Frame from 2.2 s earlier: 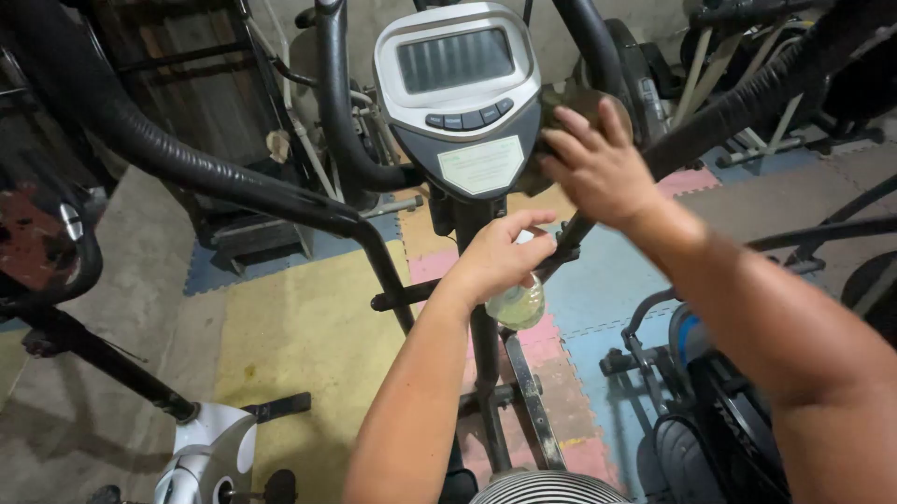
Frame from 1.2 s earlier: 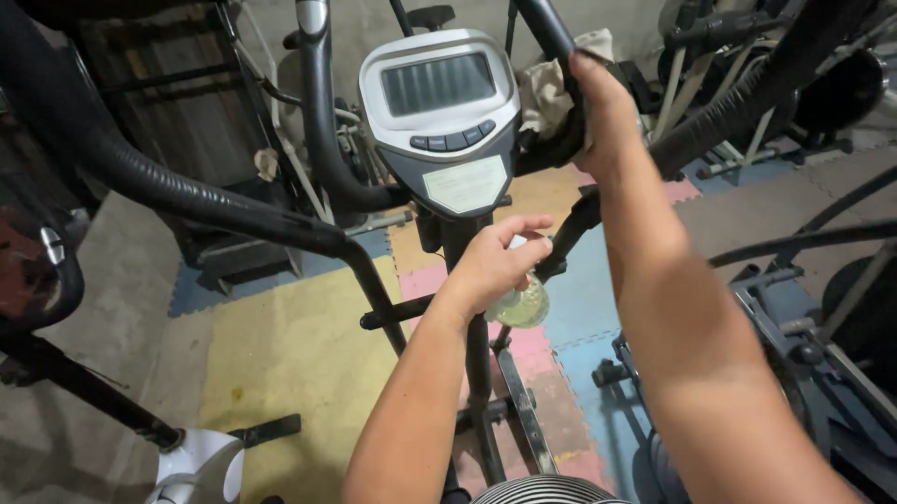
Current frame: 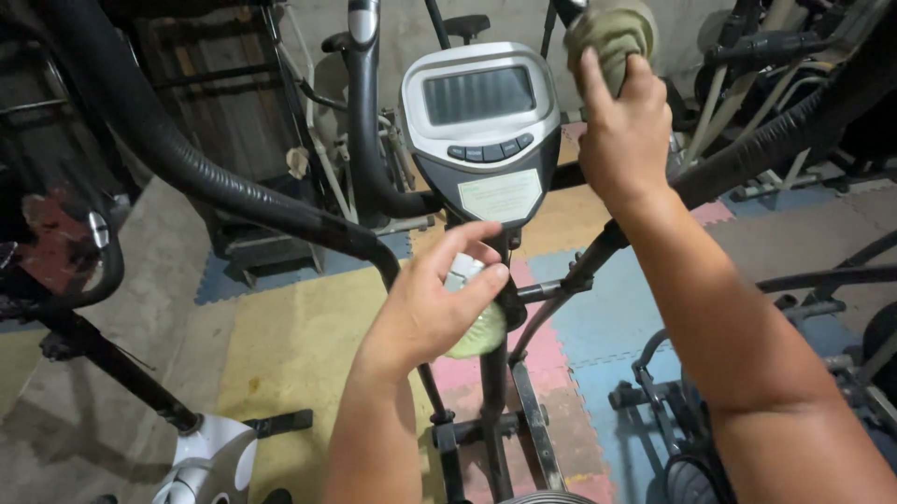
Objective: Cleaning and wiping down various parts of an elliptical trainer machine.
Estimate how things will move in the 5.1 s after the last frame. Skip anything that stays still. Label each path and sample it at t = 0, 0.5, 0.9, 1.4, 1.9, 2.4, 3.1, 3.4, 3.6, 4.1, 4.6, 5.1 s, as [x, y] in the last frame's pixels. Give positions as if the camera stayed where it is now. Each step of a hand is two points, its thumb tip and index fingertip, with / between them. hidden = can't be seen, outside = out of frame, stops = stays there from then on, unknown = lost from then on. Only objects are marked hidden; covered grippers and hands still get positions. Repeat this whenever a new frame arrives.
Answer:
translucent green spray bottle: [474, 319] [478, 328] [449, 318] [463, 318] [438, 308] [441, 311] [434, 317] [456, 316] [459, 268] [478, 265] [432, 268] [413, 299]
olive green cleaning cloth: [610, 42] [521, 0] [565, 51] [560, 160] [440, 149] [497, 194] [497, 186] [490, 192] [507, 170] [550, 147] [554, 137] [546, 118]
left hand: [499, 273]/[492, 228] [493, 284]/[488, 244] [475, 273]/[460, 238] [482, 266]/[442, 218] [441, 261]/[431, 247] [446, 258]/[434, 236] [439, 263]/[428, 240] [467, 264]/[454, 234] [475, 274]/[452, 218] [513, 286]/[454, 194] [479, 237]/[429, 183] [513, 229]/[423, 178]
right hand: [601, 116]/[599, 56] [550, 33]/outside [577, 89]/[582, 21] [550, 220]/[557, 174] [424, 197]/[408, 158] [495, 241]/[493, 198] [522, 219]/[510, 198] [511, 232]/[493, 210] [533, 211]/[512, 180] [549, 197]/[550, 150] [552, 194]/[550, 145] [544, 164]/[539, 121]

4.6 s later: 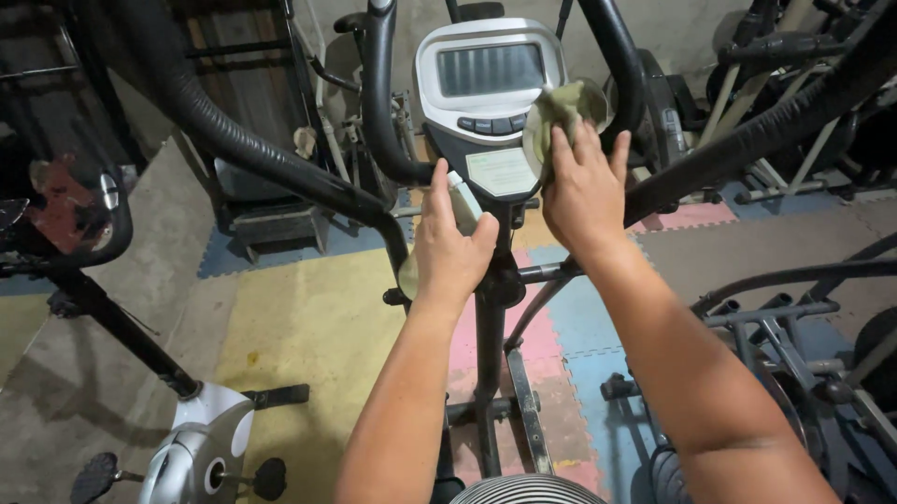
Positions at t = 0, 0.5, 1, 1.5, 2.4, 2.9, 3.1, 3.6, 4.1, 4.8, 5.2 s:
translucent green spray bottle: [437, 244] [418, 274] [415, 265] [409, 264] hidden hidden hidden [464, 188] [457, 194] stops
olive green cleaning cloth: [563, 120] [556, 100] [471, 65] [454, 69] [459, 61] [502, 58] [469, 68] [530, 76] [469, 57] [542, 49] [534, 91]
left hand: [485, 216]/[439, 160] [518, 209]/[433, 156] [519, 198]/[435, 139] [511, 192]/[453, 172] [507, 202]/[431, 141] [507, 195]/[428, 140] [513, 193]/[430, 142] [503, 199]/[425, 143] stops
right hand: [559, 177]/[559, 129] [552, 146]/[549, 103] [445, 100]/[445, 55] [446, 109]/[439, 64] [448, 101]/[443, 74] [489, 94]/[504, 72] [461, 114]/[451, 81] [545, 109]/[544, 105] [488, 85]/[468, 62] [543, 79]/[551, 72] [538, 87]/[552, 87]

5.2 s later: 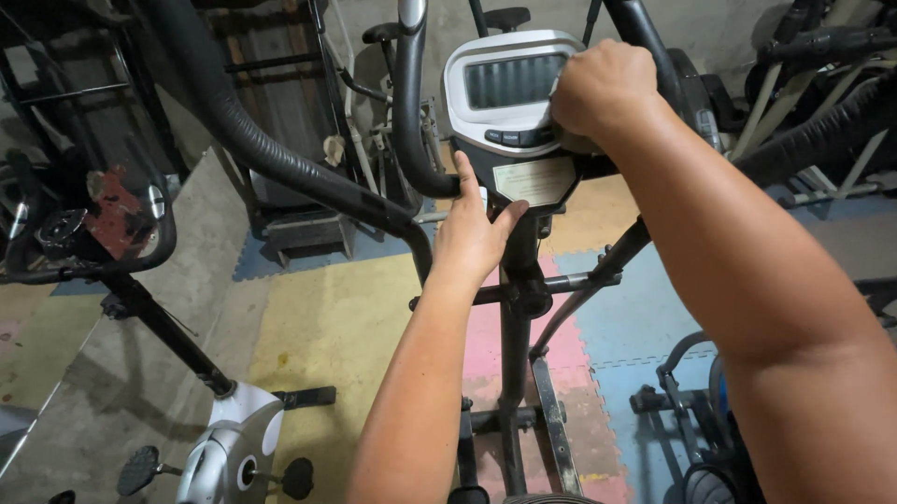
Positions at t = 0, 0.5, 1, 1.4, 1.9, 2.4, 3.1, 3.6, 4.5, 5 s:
translucent green spray bottle: [482, 203] [485, 205] [480, 209] [481, 219] [483, 232] [486, 246] [470, 247] [480, 225] [498, 290] [547, 257]
olive green cleaning cloth: [563, 95] [518, 56] [569, 63] [516, 115] [567, 103] [525, 70] [517, 61] [566, 89] [576, 149] [673, 71]
left hand: [524, 207]/[449, 150] [530, 212]/[453, 156] [524, 210]/[447, 157] [526, 211]/[473, 163] [527, 204]/[450, 149] [523, 247]/[469, 189] [494, 250]/[475, 216] [509, 225]/[484, 189] [531, 248]/[533, 224] [573, 235]/[575, 203]
right hand: [568, 91]/[582, 90] [493, 93]/[465, 34] [556, 102]/[563, 68] [477, 144]/[471, 121] [566, 132]/[566, 119] [445, 111]/[441, 74] [455, 110]/[451, 80] [558, 119]/[581, 76] [580, 189]/[564, 167] [688, 49]/[691, 4]

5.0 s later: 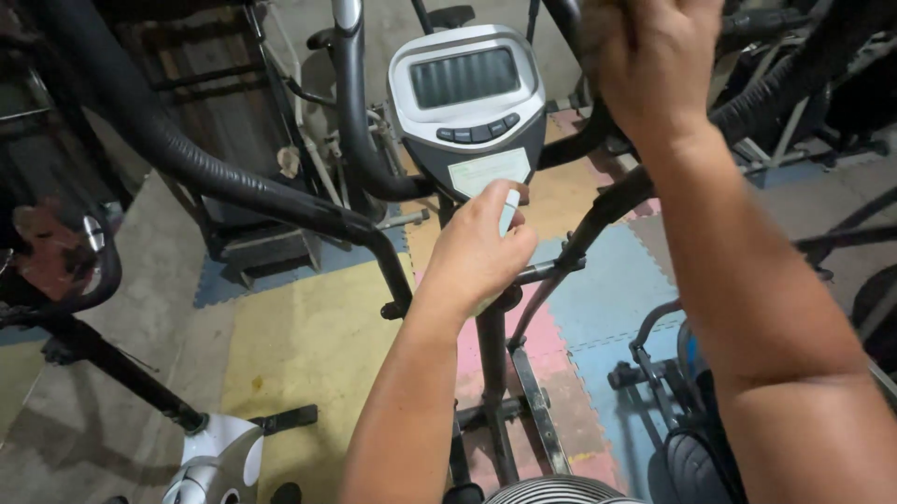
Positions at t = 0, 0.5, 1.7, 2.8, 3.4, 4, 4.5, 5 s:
translucent green spray bottle: [498, 252] [493, 265] [506, 263] [541, 202] [613, 173] [546, 209] [541, 214] [553, 231]
olive green cleaning cloth: [600, 49] [551, 42] [661, 85] outside [614, 19] outside outside [640, 68]
left hand: [520, 227]/[520, 193] [517, 227]/[515, 191] [526, 202]/[516, 154] [501, 92]/[512, 64] [596, 34]/[590, 21] [494, 76]/[509, 68] [490, 82]/[502, 74] [503, 92]/[514, 86]
right hand: [611, 25]/outside [517, 7]/[525, 12] [645, 89]/[682, 61] outside [617, 87]/outside unknown

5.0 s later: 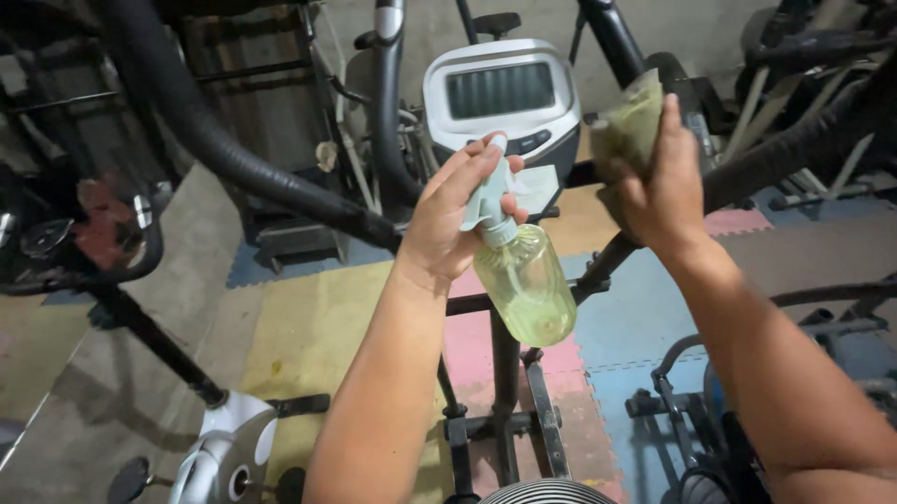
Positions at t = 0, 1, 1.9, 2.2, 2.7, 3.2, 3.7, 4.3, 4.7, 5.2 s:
translucent green spray bottle: [523, 273] [417, 305] [412, 368] [462, 365] [517, 378] [548, 374] [534, 382] [502, 396] [504, 406] [507, 377]
olive green cleaning cloth: [628, 129] hidden [420, 215] [515, 312] [675, 199] [680, 196] [684, 192] [556, 282] [564, 291] [572, 300]
left hand: [485, 150]/[500, 143] [368, 225]/[379, 196] [356, 285]/[379, 238] [444, 283]/[462, 240] [543, 305]/[548, 283] [587, 310]/[596, 289] [558, 307]/[563, 290] [508, 321]/[514, 305] [514, 335]/[520, 320] [530, 315]/[529, 306]
right hand: [624, 164]/[682, 98] outside [429, 268]/[407, 242] [524, 317]/[540, 269] [639, 234]/[647, 202] unknown

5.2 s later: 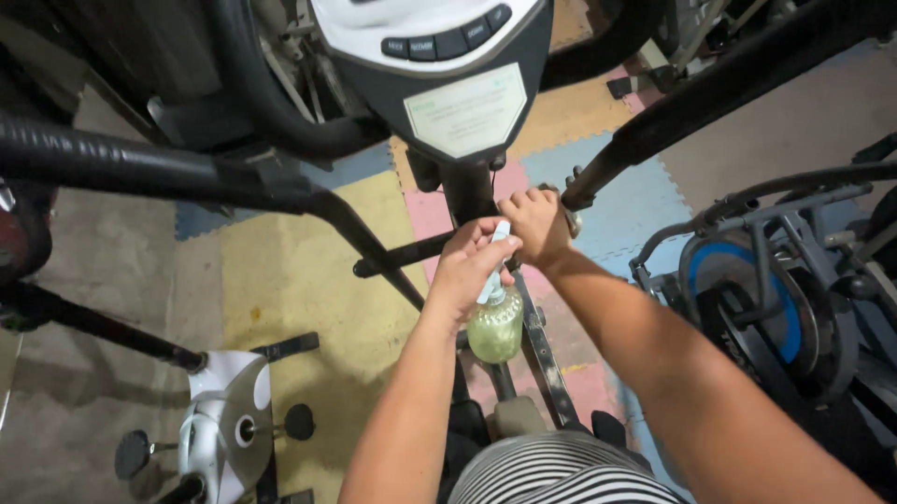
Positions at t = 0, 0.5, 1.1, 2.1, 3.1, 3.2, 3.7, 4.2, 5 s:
translucent green spray bottle: [495, 312] [498, 315] [494, 312] [549, 262] [635, 181] [633, 188] [631, 189] [634, 193] [635, 234]
olive green cleaning cloth: [558, 210] [573, 241] [589, 274] [745, 79] outside outside [734, 124] outside [659, 57]
left hand: [513, 240]/[511, 229] [515, 243]/[515, 232] [512, 236]/[510, 228] [585, 191]/[580, 171] [724, 97]/[700, 54] [723, 97]/[701, 56] [726, 102]/[701, 60] [730, 101]/[703, 65] [637, 166]/[602, 140]
right hand: [505, 233]/[507, 211] [504, 242]/[512, 228] [601, 254]/[584, 258] [760, 68]/[739, 62] outside outside [749, 80]/[725, 76] [823, 41]/outside [640, 141]/[640, 131]

